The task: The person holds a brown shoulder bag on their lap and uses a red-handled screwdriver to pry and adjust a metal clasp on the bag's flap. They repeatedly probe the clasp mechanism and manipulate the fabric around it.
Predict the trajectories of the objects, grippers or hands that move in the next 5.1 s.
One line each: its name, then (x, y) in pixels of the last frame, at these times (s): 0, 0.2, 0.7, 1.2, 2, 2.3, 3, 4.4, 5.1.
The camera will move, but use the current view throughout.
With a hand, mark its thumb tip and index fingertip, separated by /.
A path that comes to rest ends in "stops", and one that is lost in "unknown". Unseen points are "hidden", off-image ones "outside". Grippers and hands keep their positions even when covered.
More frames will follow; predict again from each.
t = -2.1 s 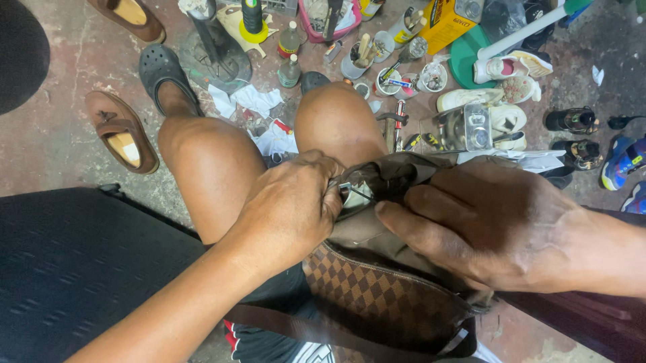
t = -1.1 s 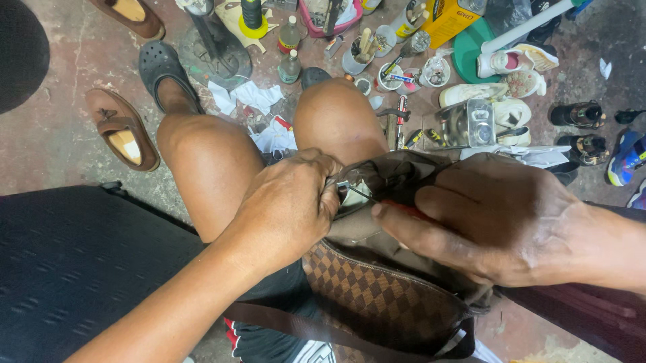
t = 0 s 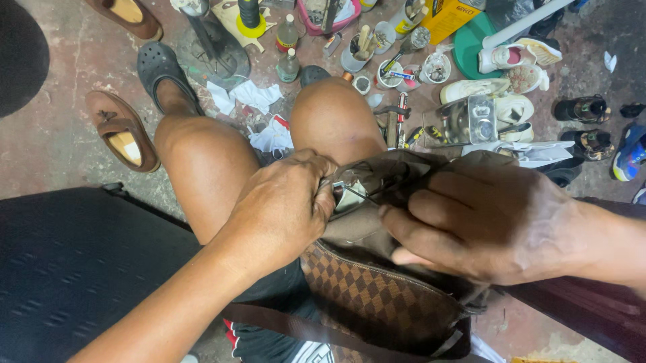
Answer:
brown checkered shoulder bag: (386, 262) (385, 262) (387, 260) (388, 259) (390, 256) (385, 258) (399, 249) (407, 239) (384, 239)
red and yellow handled screwdriver: (384, 207) (375, 203) (392, 206) (396, 210) (391, 202) (391, 206) (426, 186) (357, 141) (333, 146)
left hand: (324, 188)/(328, 171) (324, 188)/(329, 171) (327, 188)/(331, 171) (322, 187)/(326, 170) (322, 188)/(328, 172) (323, 190)/(329, 174) (326, 193)/(334, 173) (330, 182)/(341, 169) (309, 181)/(307, 161)
right hand: (406, 255)/(391, 215) (425, 233)/(384, 209) (409, 229)/(386, 210) (401, 245)/(407, 196) (412, 227)/(404, 197) (414, 239)/(399, 205) (440, 203)/(449, 166) (374, 176)/(370, 154) (348, 174)/(351, 150)

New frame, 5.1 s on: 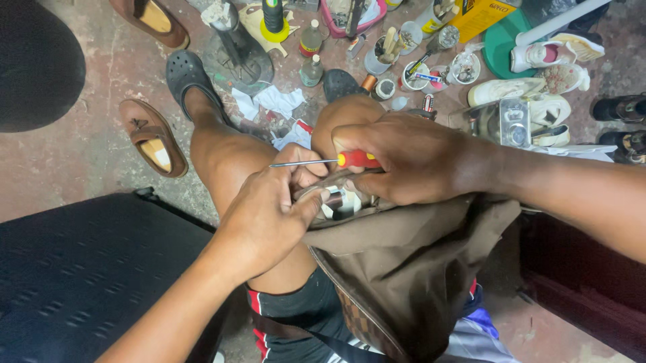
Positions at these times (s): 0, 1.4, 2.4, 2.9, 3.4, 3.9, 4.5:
brown checkered shoulder bag: (399, 257) (370, 228) (385, 235) (387, 258) (380, 272) (379, 282) (375, 281)
red and yellow handled screwdriver: (346, 159) (516, 87) hidden hidden hidden hidden hidden
left hand: (322, 195)/(321, 175) (294, 194)/(303, 175) (304, 205)/(313, 182) (316, 206)/(323, 188) (314, 209)/(321, 189) (312, 209)/(316, 190) (304, 211)/(306, 177)
right hand: (362, 188)/(365, 164) (511, 97)/(508, 92) (400, 125)/(398, 111) (382, 220)/(379, 201) (351, 215)/(336, 198) (342, 224)/(334, 210) (334, 216)/(316, 200)

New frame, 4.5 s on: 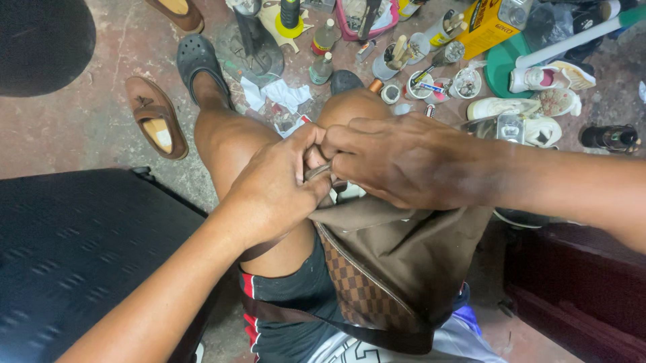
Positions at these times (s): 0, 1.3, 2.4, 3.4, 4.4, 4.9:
brown checkered shoulder bag: (392, 252) (410, 230) (421, 231) (424, 234) (429, 235) (436, 256)
left hand: (325, 183)/(330, 150) (341, 181)/(339, 168) (352, 176)/(342, 169) (358, 177)/(348, 169) (360, 181)/(350, 166) (361, 191)/(356, 156)
right hand: (357, 186)/(342, 168) (360, 161)/(345, 138) (353, 166)/(340, 135) (353, 169)/(341, 137) (368, 172)/(341, 137) (398, 200)/(393, 136)

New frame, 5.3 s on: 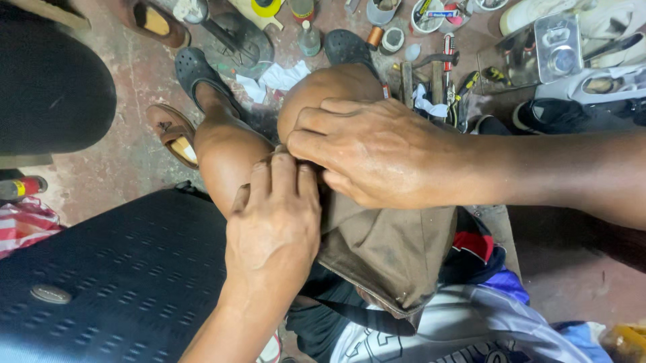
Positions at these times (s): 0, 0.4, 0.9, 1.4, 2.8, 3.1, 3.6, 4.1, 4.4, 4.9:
brown checkered shoulder bag: (382, 237) (383, 240) (383, 241) (380, 250) (374, 243) (364, 240) (362, 239) (365, 236) (368, 234) (370, 237)
left hand: (306, 191)/(297, 167) (306, 187)/(298, 164) (315, 192)/(304, 174) (309, 192)/(298, 177) (303, 178)/(279, 150) (300, 185)/(291, 148) (294, 188)/(295, 147) (286, 200)/(292, 163) (289, 196)/(296, 161) (291, 193)/(289, 171)
right hand: (331, 180)/(300, 147) (325, 172)/(302, 146) (326, 176)/(305, 156) (327, 191)/(321, 180) (316, 187)/(309, 175) (313, 191)/(307, 176) (308, 185)/(307, 172) (319, 179)/(307, 160) (319, 178)/(303, 156) (320, 188)/(299, 157)

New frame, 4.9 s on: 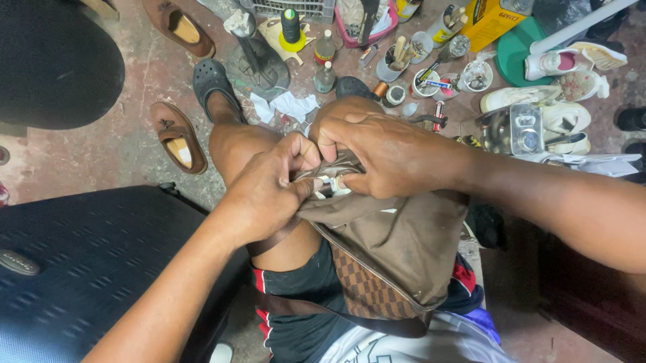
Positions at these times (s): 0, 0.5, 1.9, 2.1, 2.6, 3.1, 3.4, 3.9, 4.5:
brown checkered shoulder bag: (384, 237) (408, 266) (391, 258) (392, 256) (387, 255) (393, 254) (397, 250) (399, 248) (402, 253)
left hand: (311, 188)/(315, 167) (327, 226)/(320, 202) (330, 195)/(323, 178) (331, 196)/(324, 178) (333, 197)/(327, 173) (333, 198)/(331, 173) (332, 195)/(330, 176) (333, 199)/(336, 172) (337, 200)/(338, 177)
right hand: (344, 186)/(333, 153) (372, 212)/(360, 190) (352, 202)/(344, 187) (350, 206)/(355, 189) (350, 196)/(347, 178) (368, 196)/(359, 185) (368, 195)/(358, 183) (371, 195)/(366, 186) (370, 195)/(369, 186)

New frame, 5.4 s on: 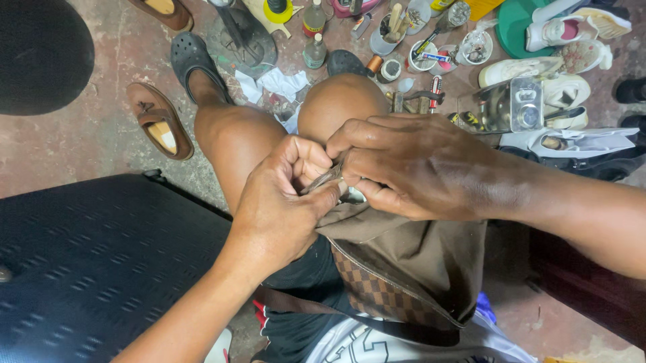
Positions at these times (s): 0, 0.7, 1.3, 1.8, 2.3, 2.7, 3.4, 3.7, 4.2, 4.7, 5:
brown checkered shoulder bag: (404, 254) (394, 258) (393, 253) (400, 254) (393, 265) (388, 263) (389, 259) (390, 260) (392, 255) stops
left hand: (342, 186)/(328, 170) (336, 187)/(319, 177) (332, 189)/(320, 177) (333, 190)/(320, 175) (330, 190)/(317, 179) (329, 192)/(319, 178) (331, 187)/(315, 184) (332, 188)/(314, 182) (333, 188)/(317, 180) stops
right hand: (362, 193)/(363, 175) (350, 192)/(355, 177) (358, 189)/(356, 178) (361, 192)/(359, 180) (349, 191)/(357, 184) (342, 193)/(346, 181) (348, 189)/(344, 172) (344, 189)/(348, 177) (359, 189)/(363, 167) stops

